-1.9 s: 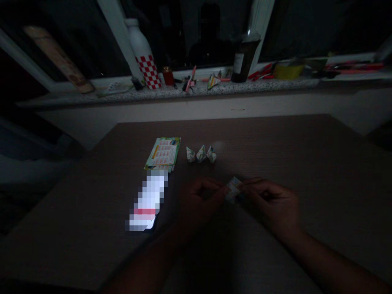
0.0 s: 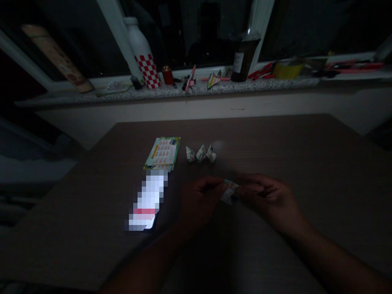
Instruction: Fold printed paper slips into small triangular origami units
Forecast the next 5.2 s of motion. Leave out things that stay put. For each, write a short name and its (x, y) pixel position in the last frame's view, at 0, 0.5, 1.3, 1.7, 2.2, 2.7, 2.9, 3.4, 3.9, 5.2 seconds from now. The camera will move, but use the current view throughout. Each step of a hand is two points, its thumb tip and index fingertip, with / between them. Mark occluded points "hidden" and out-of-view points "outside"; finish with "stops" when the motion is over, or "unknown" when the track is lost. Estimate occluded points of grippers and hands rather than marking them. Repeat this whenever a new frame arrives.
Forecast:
folded printed paper slip: (230, 191) (234, 191) (237, 188) (238, 185) (241, 186) (236, 186) (231, 185) (231, 186) (233, 193) (241, 195)
left hand: (226, 185)/(226, 184) (229, 188)/(229, 186) (232, 194)/(220, 189) (233, 193)/(223, 186) (231, 190)/(218, 187) (226, 188)/(209, 188) (220, 185)/(209, 185) (220, 185)/(221, 184) (230, 198)/(232, 195) (224, 195)/(234, 180)
right hand: (238, 191)/(236, 179) (233, 194)/(236, 183) (238, 193)/(263, 195) (240, 189)/(266, 193) (242, 188)/(268, 192) (242, 186)/(252, 183) (250, 183)/(247, 171) (244, 191)/(237, 185) (241, 199)/(236, 196) (245, 187)/(242, 168)

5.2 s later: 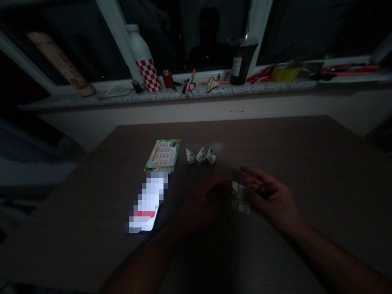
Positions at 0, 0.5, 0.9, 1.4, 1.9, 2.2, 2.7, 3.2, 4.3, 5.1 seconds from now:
folded printed paper slip: (239, 197) (241, 207) (228, 185) (232, 182) (232, 184) (232, 185) (230, 187) (232, 188) (228, 189) (231, 197)
left hand: (223, 196)/(233, 182) (225, 202)/(235, 200) (217, 189)/(223, 185) (223, 193)/(225, 188) (224, 191)/(225, 193) (226, 191)/(223, 190) (230, 190)/(228, 186) (228, 189)/(226, 187) (225, 188)/(219, 186) (228, 201)/(229, 199)
right hand: (243, 189)/(240, 170) (243, 194)/(240, 166) (241, 197)/(235, 187) (244, 191)/(241, 188) (241, 188)/(244, 191) (239, 188)/(243, 192) (234, 190)/(239, 193) (232, 193)/(237, 185) (235, 200)/(230, 190) (238, 203)/(233, 202)

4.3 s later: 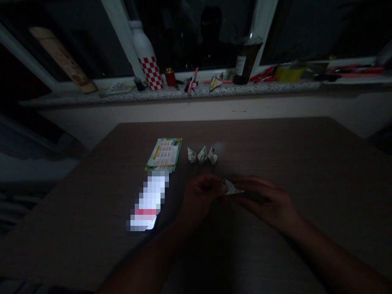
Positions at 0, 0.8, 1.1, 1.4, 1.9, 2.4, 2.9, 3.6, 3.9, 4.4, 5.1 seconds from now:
folded printed paper slip: (232, 189) (234, 197) (234, 196) (234, 194) (233, 193) (238, 191) (234, 194) stops
left hand: (229, 188)/(223, 185) (232, 201)/(233, 199) (232, 202)/(233, 203) (233, 200)/(232, 200) (228, 194)/(229, 195) (227, 193)/(225, 195) (228, 198)/(228, 194) (228, 198)/(230, 199) (229, 199)/(231, 198) (230, 199)/(232, 199) (231, 200)/(234, 198)
right hand: (238, 200)/(234, 189) (242, 203)/(237, 202) (240, 204)/(236, 204) (242, 201)/(237, 202) (241, 197)/(238, 197) (244, 196)/(240, 194) (244, 198)/(241, 200) (244, 199)/(237, 195) stops

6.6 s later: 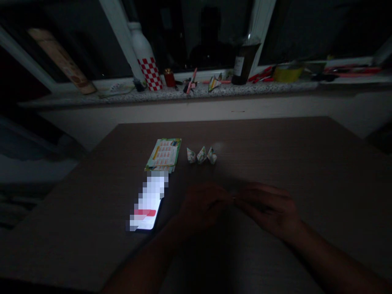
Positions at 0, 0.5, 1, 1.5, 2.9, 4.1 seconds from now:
folded printed paper slip: (234, 198) (238, 193) (239, 189) (237, 192) (236, 194) (240, 201)
left hand: (229, 200)/(233, 202) (226, 197)/(229, 197) (229, 202)/(233, 196) (229, 200)/(230, 194) (231, 195)/(228, 182) (236, 203)/(233, 189)
right hand: (241, 203)/(237, 200) (242, 197)/(239, 195) (240, 195)/(239, 187) (239, 199)/(236, 189) (241, 198)/(235, 187) (241, 201)/(237, 194)

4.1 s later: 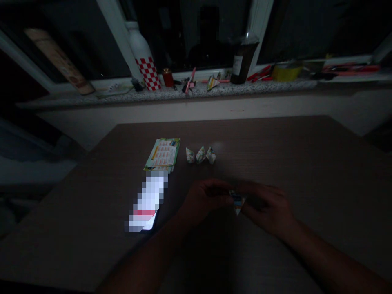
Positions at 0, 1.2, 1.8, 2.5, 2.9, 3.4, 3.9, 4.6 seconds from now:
folded printed paper slip: (238, 201) (240, 209) (243, 211) (241, 186) (236, 185) (239, 185) (238, 188) (236, 192)
left hand: (235, 203)/(231, 189) (239, 215)/(235, 207) (240, 214)/(235, 209) (233, 194)/(235, 198) (230, 192)/(232, 199) (234, 196)/(234, 201) (235, 199)/(236, 201) (232, 196)/(232, 201)
right hand: (240, 201)/(236, 194) (232, 209)/(244, 210) (232, 213)/(245, 210) (240, 196)/(241, 182) (236, 199)/(236, 189) (237, 198)/(238, 196) (239, 199)/(246, 209) (239, 200)/(238, 207)

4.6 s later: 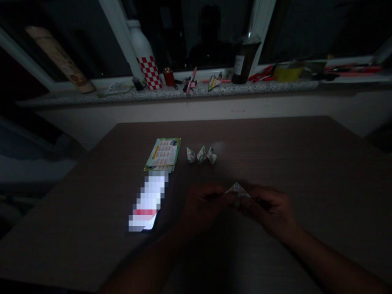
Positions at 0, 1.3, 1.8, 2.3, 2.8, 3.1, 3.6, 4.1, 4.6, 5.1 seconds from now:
folded printed paper slip: (238, 193) (237, 188) (241, 200) (243, 198) (238, 197) (237, 192) (235, 189) (232, 187) (229, 179) (232, 179)
left hand: (234, 196)/(233, 201) (231, 192)/(230, 192) (240, 204)/(239, 222) (243, 204)/(247, 217) (241, 202)/(248, 217) (238, 199)/(243, 215) (235, 198)/(233, 212) (235, 196)/(232, 210) (231, 186)/(227, 200) (235, 185)/(232, 199)
right hand: (241, 200)/(240, 208) (240, 192)/(239, 192) (240, 194)/(239, 194) (245, 187)/(242, 195) (238, 191)/(237, 195) (239, 191)/(235, 192) (238, 196)/(247, 211) (236, 189)/(237, 205) (232, 178)/(229, 185) (234, 176)/(231, 181)

